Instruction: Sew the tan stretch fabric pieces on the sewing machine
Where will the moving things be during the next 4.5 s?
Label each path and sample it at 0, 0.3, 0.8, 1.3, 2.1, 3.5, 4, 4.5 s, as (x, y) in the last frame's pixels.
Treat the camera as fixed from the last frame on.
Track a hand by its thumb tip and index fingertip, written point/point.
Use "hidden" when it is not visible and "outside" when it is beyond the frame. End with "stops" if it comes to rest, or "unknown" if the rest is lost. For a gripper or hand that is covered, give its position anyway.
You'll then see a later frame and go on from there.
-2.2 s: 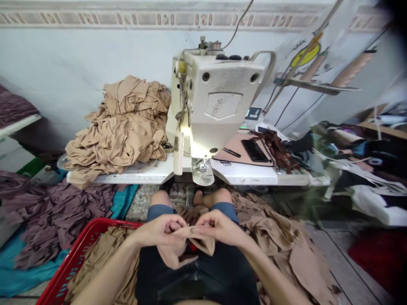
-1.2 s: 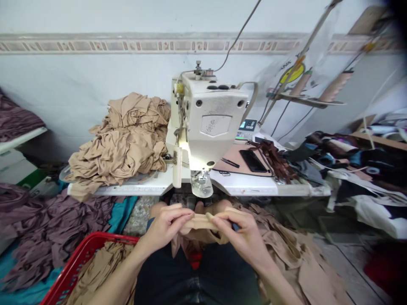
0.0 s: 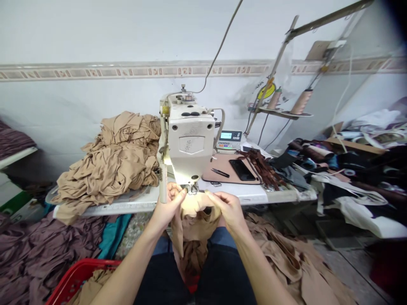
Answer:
tan stretch fabric piece: (195, 220) (188, 224) (184, 217) (197, 276) (194, 247) (195, 240) (207, 229) (240, 239)
tan stretch fabric piece: hidden hidden hidden hidden hidden hidden (101, 186) (188, 249)
left hand: (187, 189)/(180, 193) (176, 206)/(175, 213) (170, 204)/(168, 210) (200, 262)/(198, 260) (183, 227)/(188, 231) (149, 205)/(151, 204) (105, 188)/(105, 191) (192, 259)/(186, 262)
right hand: (207, 194)/(208, 201) (211, 212)/(210, 219) (183, 220)/(179, 227) (197, 282)/(217, 287) (204, 226)/(205, 236) (217, 248)/(218, 263) (231, 236)/(234, 239) (233, 233)/(235, 235)

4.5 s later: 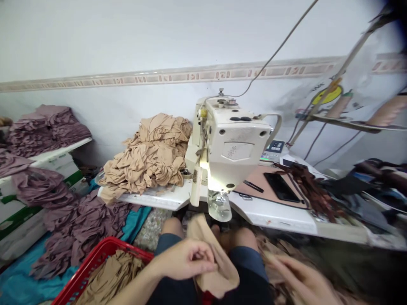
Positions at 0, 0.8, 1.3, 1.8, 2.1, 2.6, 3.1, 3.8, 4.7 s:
tan stretch fabric piece: (213, 258) (214, 267) (209, 253) (219, 237) (218, 235) (214, 229) (208, 222) outside (224, 248)
left hand: (218, 271)/(210, 271) (207, 248)/(213, 249) (208, 228)/(211, 237) (214, 209)/(206, 214) (217, 198)/(207, 199) (205, 202)/(202, 205) (196, 203)/(192, 208) outside/(215, 301) (212, 221)/(213, 228)
right hand: (268, 258)/(269, 260) (222, 253)/(225, 269) (227, 230)/(228, 243) (231, 212)/(233, 224) (235, 204)/(235, 213) (238, 217)/(235, 221) (205, 227)/(202, 217) (225, 302)/outside (238, 223)/(237, 233)

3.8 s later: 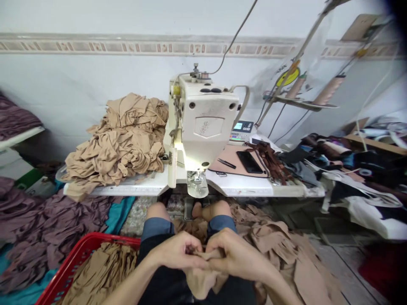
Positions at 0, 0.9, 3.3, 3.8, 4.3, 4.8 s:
tan stretch fabric piece: (203, 273) (201, 221) hidden hidden hidden hidden
tan stretch fabric piece: hidden hidden (185, 234) (191, 245) (195, 237) (194, 228)
left hand: (208, 271)/(196, 265) (190, 200)/(191, 206) (180, 244)/(178, 244) (188, 244)/(188, 246) (188, 225)/(194, 219) (187, 206)/(189, 212)
right hand: (204, 263)/(219, 271) (213, 198)/(212, 206) (210, 247)/(208, 233) (190, 244)/(204, 252) (203, 220)/(205, 231) (207, 205)/(207, 214)

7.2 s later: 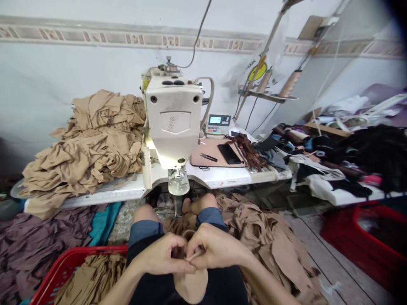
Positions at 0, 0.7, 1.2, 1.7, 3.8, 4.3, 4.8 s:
tan stretch fabric piece: (191, 275) (177, 234) (180, 215) (183, 206) hidden hidden hidden
tan stretch fabric piece: hidden hidden hidden hidden (36, 176) (106, 205) (174, 234)
left hand: (193, 272)/(187, 262) (170, 221)/(176, 219) (169, 199)/(172, 207) (172, 182)/(165, 186) (36, 166)/(28, 174) unknown
right hand: (192, 267)/(193, 268) (187, 218)/(191, 230) (191, 195)/(192, 204) (194, 181)/(195, 189) unknown

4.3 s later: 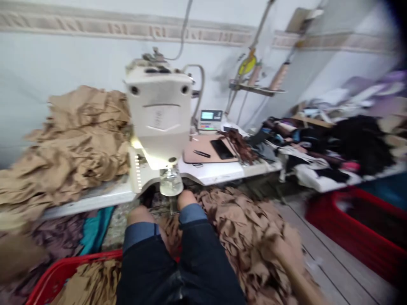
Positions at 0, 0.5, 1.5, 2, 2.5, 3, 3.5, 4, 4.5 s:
tan stretch fabric piece: (92, 213) (169, 236) (183, 243) (178, 228) (176, 215) (179, 198) (169, 204) (162, 213) (183, 259)

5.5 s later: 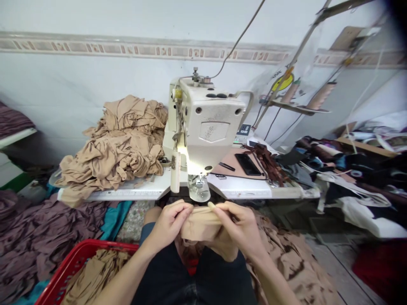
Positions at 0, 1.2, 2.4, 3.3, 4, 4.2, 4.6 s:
tan stretch fabric piece: (205, 227) (203, 211) hidden hidden hidden hidden hidden
tan stretch fabric piece: hidden hidden (92, 154) (191, 268) (199, 237) (199, 232) (198, 224)
left hand: (190, 208)/(194, 218) (193, 180)/(188, 180) (80, 134)/(76, 140) (191, 255)/(184, 258) (187, 227)/(193, 228) (186, 220)/(191, 226) (189, 201)/(192, 208)
right hand: (214, 208)/(213, 217) (217, 189)/(216, 197) unknown

